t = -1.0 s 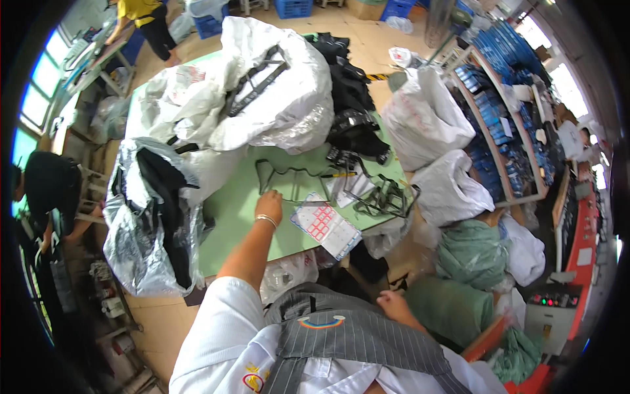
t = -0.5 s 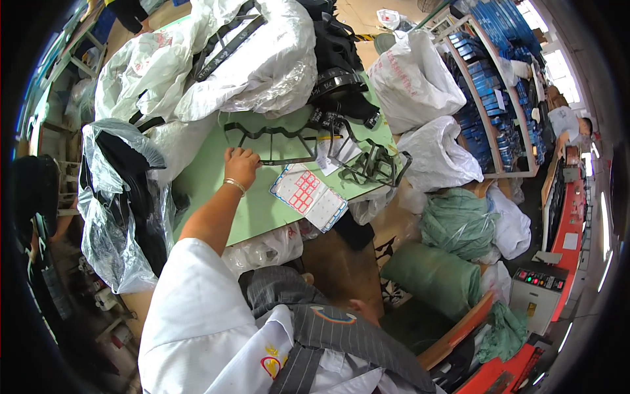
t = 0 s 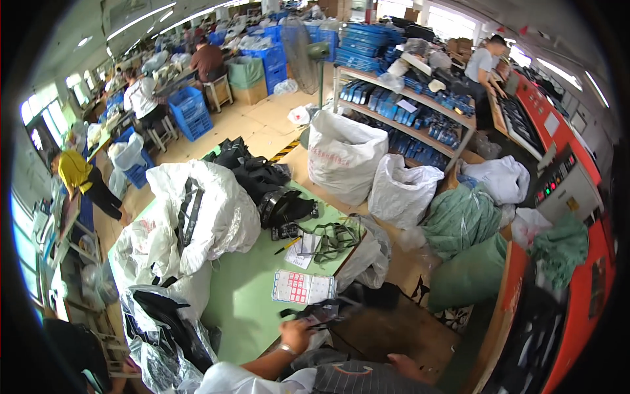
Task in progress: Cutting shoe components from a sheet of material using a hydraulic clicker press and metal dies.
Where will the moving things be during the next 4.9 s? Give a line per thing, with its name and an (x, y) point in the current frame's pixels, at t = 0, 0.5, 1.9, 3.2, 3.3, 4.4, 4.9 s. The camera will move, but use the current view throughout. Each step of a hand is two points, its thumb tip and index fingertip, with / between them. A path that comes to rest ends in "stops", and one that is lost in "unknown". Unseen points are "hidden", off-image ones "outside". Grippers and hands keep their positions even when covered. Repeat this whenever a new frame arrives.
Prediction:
long metal cutting die: (320, 312) (466, 391) hidden outside stops
black material sheet: (532, 340) (532, 340) (532, 340) (532, 340) (532, 340) hidden outside
left hand: (315, 332)/(311, 327) outside unknown
right hand: (390, 366)/(390, 356) outside unknown

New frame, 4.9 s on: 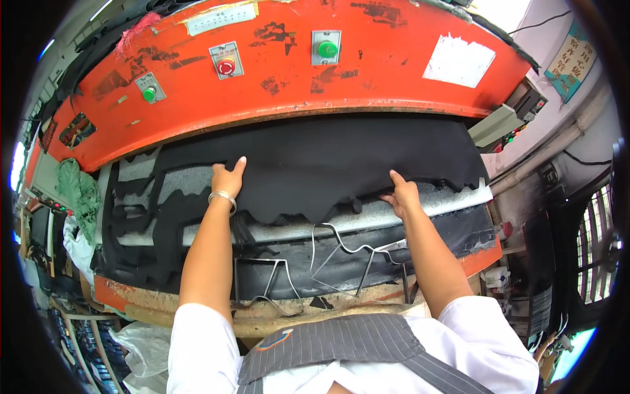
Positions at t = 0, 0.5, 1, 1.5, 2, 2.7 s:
wavy metal cutting die: (356, 263) (356, 260) (366, 258) (378, 258) (367, 257) (324, 182)
black material sheet: (295, 172) (271, 178) (251, 174) (250, 173) (278, 168) (260, 172)
left hand: (243, 159)/(219, 163) (254, 168)/(226, 169) (246, 182)/(242, 175) (238, 190)/(237, 174) (263, 178)/(247, 179) (266, 193)/(246, 191)
right hand: (392, 170)/(387, 176) (379, 295)/(378, 266) (362, 298)/(364, 276) (363, 297)/(363, 285) (354, 297)/(362, 286) (305, 230)/(325, 223)

